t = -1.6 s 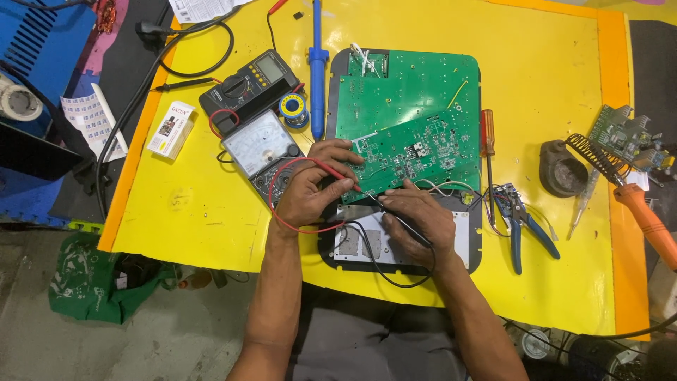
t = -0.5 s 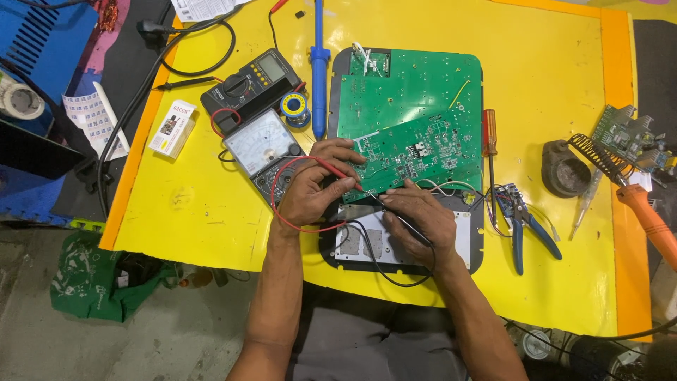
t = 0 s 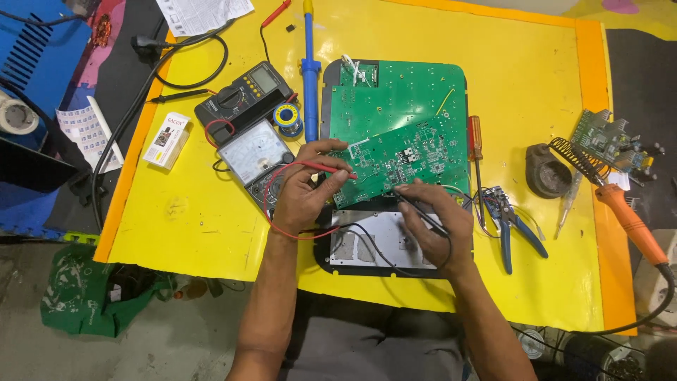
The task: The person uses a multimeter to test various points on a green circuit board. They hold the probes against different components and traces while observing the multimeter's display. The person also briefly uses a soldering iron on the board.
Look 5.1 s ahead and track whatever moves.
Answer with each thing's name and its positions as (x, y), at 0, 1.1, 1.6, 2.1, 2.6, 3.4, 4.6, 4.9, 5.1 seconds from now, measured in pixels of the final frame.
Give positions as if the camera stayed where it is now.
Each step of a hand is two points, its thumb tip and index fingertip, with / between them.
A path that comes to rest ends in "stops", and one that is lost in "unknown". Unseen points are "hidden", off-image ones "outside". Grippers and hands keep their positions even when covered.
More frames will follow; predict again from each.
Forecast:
small green circuit board: (396, 161) (414, 158) (422, 158) (419, 157) stops
red multimeter probe: (327, 168) (363, 151) (373, 161) (371, 168) stops
black multimeter probe: (422, 214) (425, 204) (429, 202) (428, 202) (426, 200) (427, 200) (428, 200) stops
left hand: (346, 172)/(351, 169) (381, 148)/(385, 147) (389, 159)/(391, 159) (391, 166)/(394, 164) stops
right hand: (400, 204)/(402, 191) (406, 187)/(406, 181) (412, 186)/(413, 180) (410, 187)/(411, 181) (409, 186)/(409, 179) (408, 185)/(407, 179) (408, 186)/(408, 179) (409, 186)/(410, 179) (415, 184)/(416, 179)

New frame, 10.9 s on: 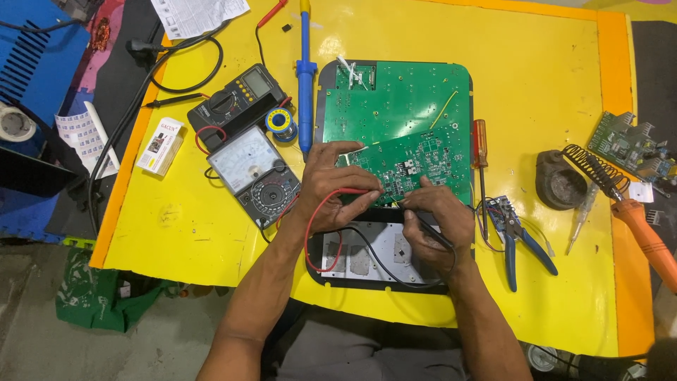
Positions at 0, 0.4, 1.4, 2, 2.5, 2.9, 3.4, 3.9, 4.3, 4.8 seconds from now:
red multimeter probe: (358, 190) (357, 191) (343, 187) (355, 186) (361, 199) stops
black multimeter probe: (432, 230) (431, 230) (439, 226) (435, 223) (434, 208) (434, 200) stops
left hand: (379, 192)/(380, 190) (380, 192)/(382, 190) (370, 181)/(378, 174) (377, 186)/(379, 177) (385, 200)/(386, 195) stops
right hand: (406, 208)/(404, 207) (407, 209)/(405, 205) (418, 200)/(414, 192) (405, 211)/(408, 195) (405, 205)/(409, 192) (402, 197)/(406, 187) stops

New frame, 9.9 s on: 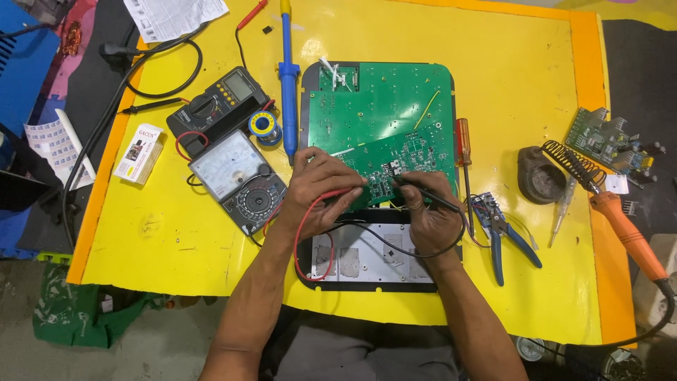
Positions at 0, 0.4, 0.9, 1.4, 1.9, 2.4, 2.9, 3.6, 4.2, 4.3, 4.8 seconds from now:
black multimeter probe: (433, 196) (420, 198) (417, 197) stops
right hand: (407, 184)/(404, 176) (394, 185)/(394, 177) (389, 185)/(390, 174) (390, 185)/(390, 174) (389, 187)/(390, 175) (388, 187)/(389, 176) (388, 187)/(389, 176) (389, 186)/(388, 176) (387, 189)/(387, 177) stops

